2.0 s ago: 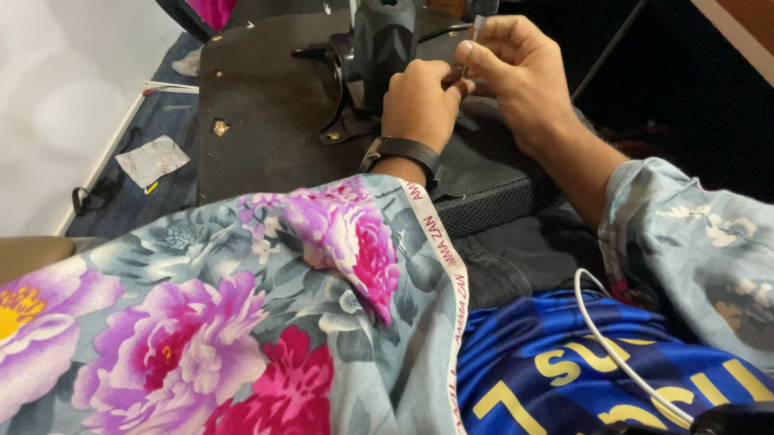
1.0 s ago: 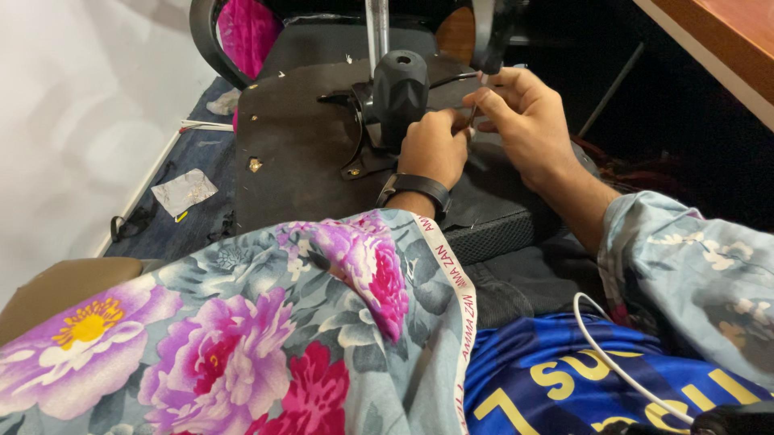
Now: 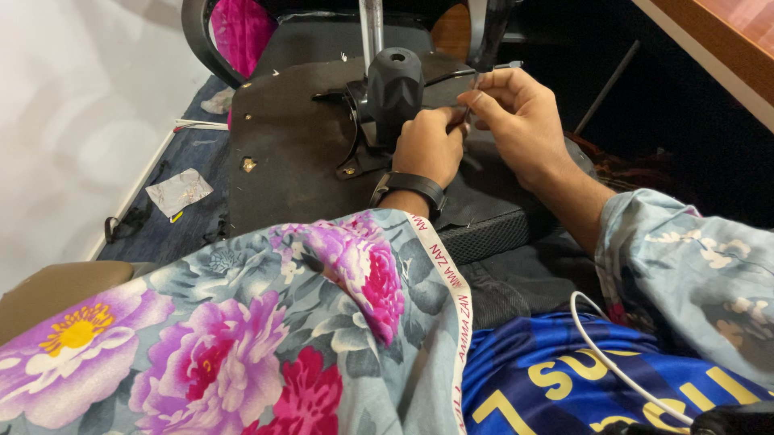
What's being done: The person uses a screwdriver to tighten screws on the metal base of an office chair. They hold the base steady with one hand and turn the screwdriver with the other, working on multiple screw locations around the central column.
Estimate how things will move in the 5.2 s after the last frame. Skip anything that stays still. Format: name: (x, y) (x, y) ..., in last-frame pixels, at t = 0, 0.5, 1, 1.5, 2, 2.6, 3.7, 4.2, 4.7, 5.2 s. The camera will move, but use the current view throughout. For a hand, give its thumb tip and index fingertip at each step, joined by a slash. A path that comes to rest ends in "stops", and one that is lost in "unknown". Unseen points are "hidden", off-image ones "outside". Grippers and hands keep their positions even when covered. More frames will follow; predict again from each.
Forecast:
left hand: (463, 124)/(463, 115) (467, 122)/(466, 114) (467, 125)/(462, 119) (467, 120)/(460, 117) (472, 127)/(462, 123) (468, 119)/(461, 118) (471, 139)/(460, 121) (452, 134)/(459, 115) (458, 133)/(464, 111) (465, 135)/(457, 124)
right hand: (473, 95)/(473, 87) (469, 93)/(463, 84) (471, 92)/(473, 93) (465, 92)/(464, 93) (467, 91)/(460, 95) (461, 100)/(452, 97) (464, 95)/(468, 99) (476, 86)/(462, 88) (462, 93)/(463, 98) (457, 96)/(457, 100)

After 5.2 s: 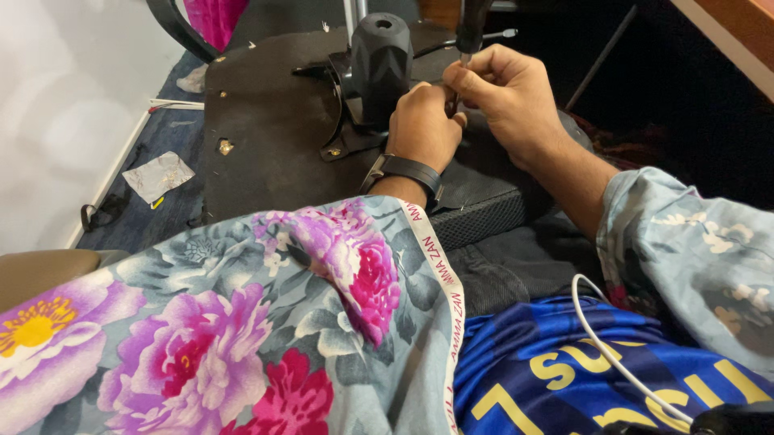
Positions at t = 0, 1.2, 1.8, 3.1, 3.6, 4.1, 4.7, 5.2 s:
black-handled screwdriver: (466, 57) (459, 61) (466, 51) (470, 65) (484, 57) (476, 57) (470, 64) (472, 64)
left hand: (461, 115)/(453, 103) (458, 111)/(448, 105) (457, 98)/(456, 109) (463, 102)/(455, 96) stops
right hand: (454, 72)/(454, 77) (458, 79)/(442, 78) (467, 71)/(456, 61) (456, 77)/(452, 81) (466, 75)/(475, 75) (461, 72)/(453, 82) (456, 79)/(463, 80) (458, 80)/(460, 83)

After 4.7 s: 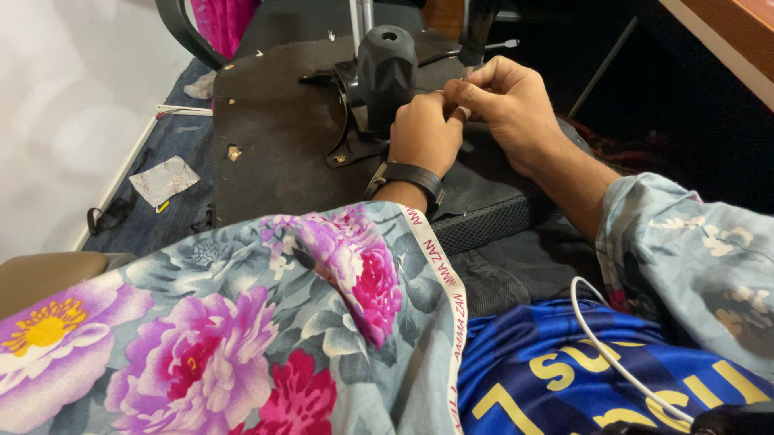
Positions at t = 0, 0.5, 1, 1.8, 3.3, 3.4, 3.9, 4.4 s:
right hand: (455, 85)/(462, 86) (457, 86)/(459, 89) (456, 81)/(455, 87) (457, 81)/(473, 84) (459, 73)/(447, 80) (461, 74)/(448, 79) (455, 85)/(462, 82) (456, 84)/(452, 75)

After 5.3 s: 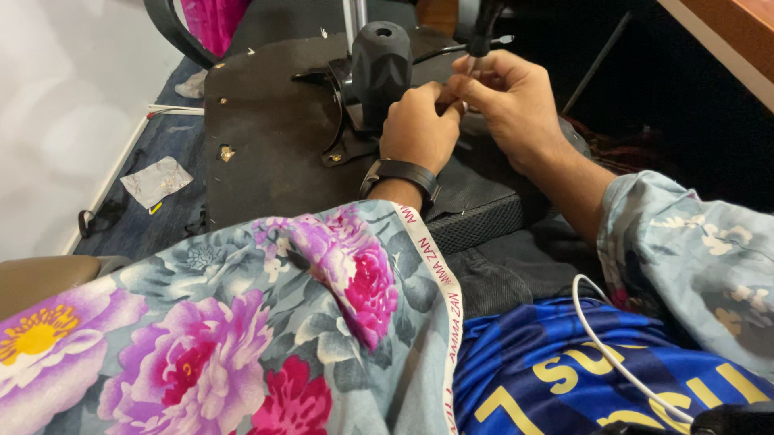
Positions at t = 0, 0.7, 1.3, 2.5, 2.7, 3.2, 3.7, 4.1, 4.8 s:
black-handled screwdriver: (474, 62) (457, 55) (458, 61) (466, 55) (458, 53) (463, 55) (460, 58) (460, 61) (476, 61)

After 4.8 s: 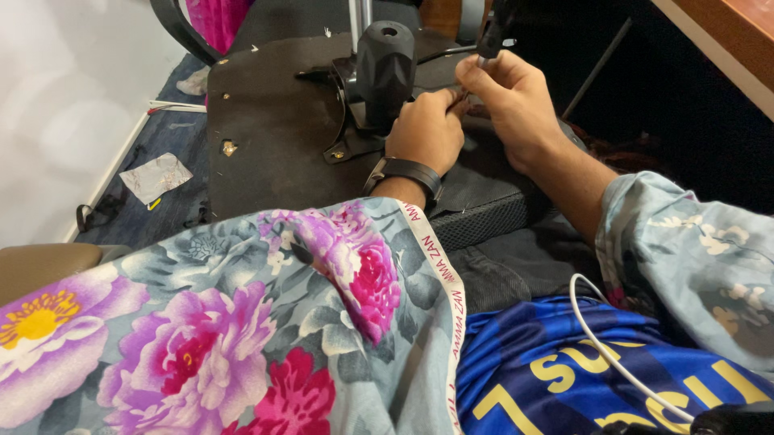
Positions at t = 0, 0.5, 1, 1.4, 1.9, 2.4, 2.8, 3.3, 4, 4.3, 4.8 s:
black-handled screwdriver: (481, 62) (476, 68) (464, 62) (473, 67) (464, 66) (460, 57) (469, 66) (469, 58) (458, 58) (457, 63) (467, 58)
left hand: (460, 105)/(463, 95) (465, 105)/(458, 106) (461, 104)/(451, 103) (465, 103)/(458, 92) (461, 105)/(445, 96) (459, 96)/(448, 98) (463, 102)/(449, 105) (465, 99)/(456, 95) stops
right hand: (467, 68)/(462, 71) (455, 82)/(455, 83) (457, 79)/(455, 75) (453, 78)/(445, 83) (456, 83)/(467, 78) (458, 77)/(447, 72) (454, 79)/(450, 85) (463, 73)/(460, 73) (458, 78)/(453, 69) (451, 81)/(458, 83) (458, 78)/(455, 72)

